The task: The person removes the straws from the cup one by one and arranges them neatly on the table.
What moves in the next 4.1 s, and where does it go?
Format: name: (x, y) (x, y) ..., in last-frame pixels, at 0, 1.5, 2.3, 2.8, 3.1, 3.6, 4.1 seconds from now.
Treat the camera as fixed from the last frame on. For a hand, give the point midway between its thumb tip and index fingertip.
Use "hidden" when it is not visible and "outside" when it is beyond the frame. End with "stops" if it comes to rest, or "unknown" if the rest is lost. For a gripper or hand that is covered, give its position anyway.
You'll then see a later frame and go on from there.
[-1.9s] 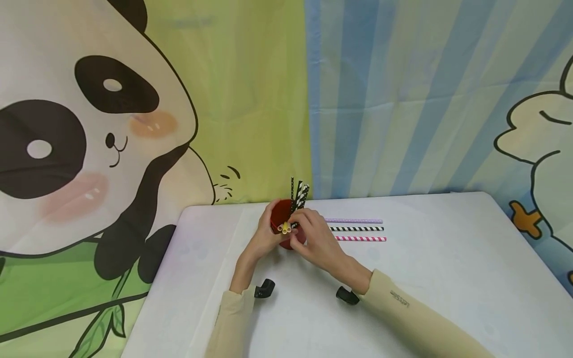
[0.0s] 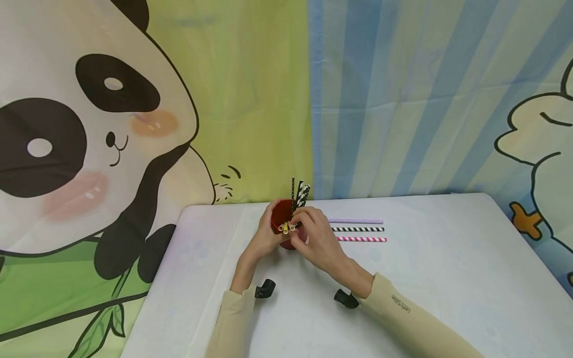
orange and white striped straw: (292, 227) (301, 222) (311, 217) (319, 218) (322, 228) (326, 232) (337, 241)
right hand: (291, 230) (300, 223) (313, 218) (319, 222) (320, 230) (322, 234) (326, 243)

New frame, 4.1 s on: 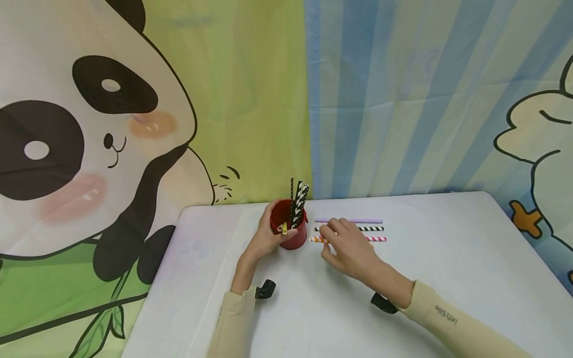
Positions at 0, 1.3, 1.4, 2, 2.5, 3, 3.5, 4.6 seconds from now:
orange and white striped straw: (337, 241) (352, 249) stops

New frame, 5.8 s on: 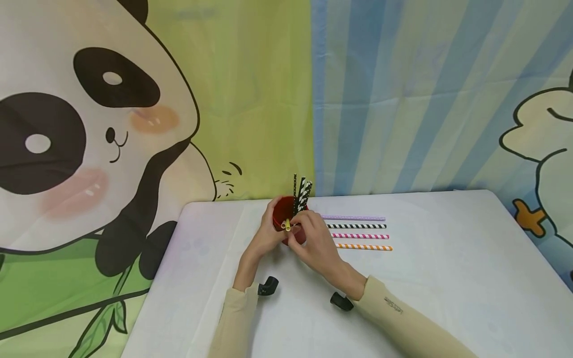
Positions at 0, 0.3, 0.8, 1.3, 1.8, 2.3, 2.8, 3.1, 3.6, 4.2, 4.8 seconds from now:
yellow patterned straw: (287, 226) (287, 226) (289, 226) (289, 226) (293, 224) (297, 221) (302, 218) (305, 217) (313, 219) (329, 232) (328, 246)
right hand: (289, 230) (287, 229) (287, 229) (287, 229) (292, 226) (297, 223) (303, 219) (306, 218) (318, 220) (319, 231) (318, 248)

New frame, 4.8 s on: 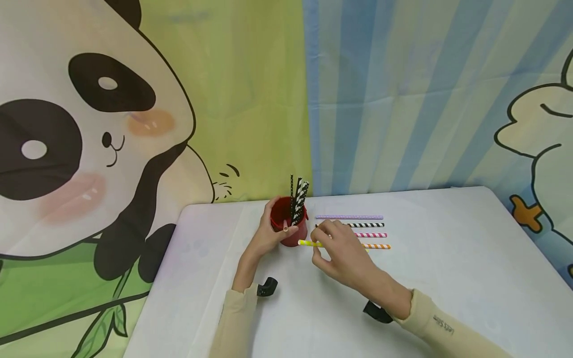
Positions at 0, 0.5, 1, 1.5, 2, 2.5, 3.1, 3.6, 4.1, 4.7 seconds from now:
yellow patterned straw: (326, 246) (337, 256) (345, 256) (353, 254) stops
right hand: (315, 247) (315, 256) (322, 256) (331, 252) (333, 253) (332, 253) (332, 253) (325, 249) (315, 243) (295, 233)

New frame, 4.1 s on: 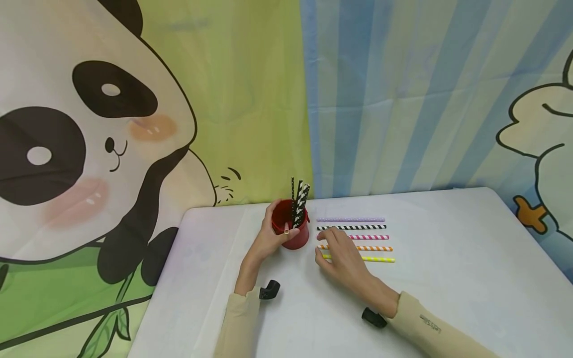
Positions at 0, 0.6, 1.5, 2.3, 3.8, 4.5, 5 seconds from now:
red and white striped straw: (286, 228) (286, 228) (288, 229) (292, 225) (309, 217) (317, 230) (324, 244)
right hand: (316, 246) (296, 236) (287, 232) (290, 227) (309, 220) (318, 235) (319, 247)

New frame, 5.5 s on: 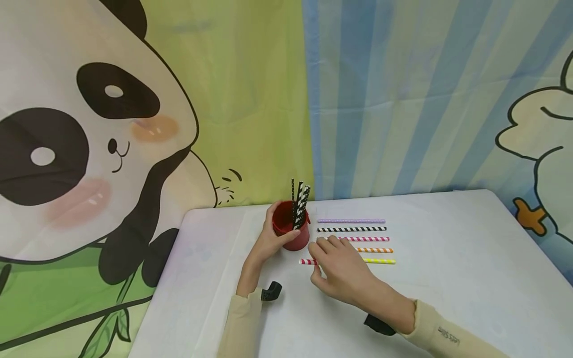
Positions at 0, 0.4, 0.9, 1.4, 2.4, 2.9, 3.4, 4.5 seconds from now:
red and white striped straw: (333, 264) (344, 271) (358, 268) (358, 269) (357, 267) stops
right hand: (316, 264) (323, 268) (336, 266) (337, 266) (335, 266) (335, 266) (333, 265) (306, 213)

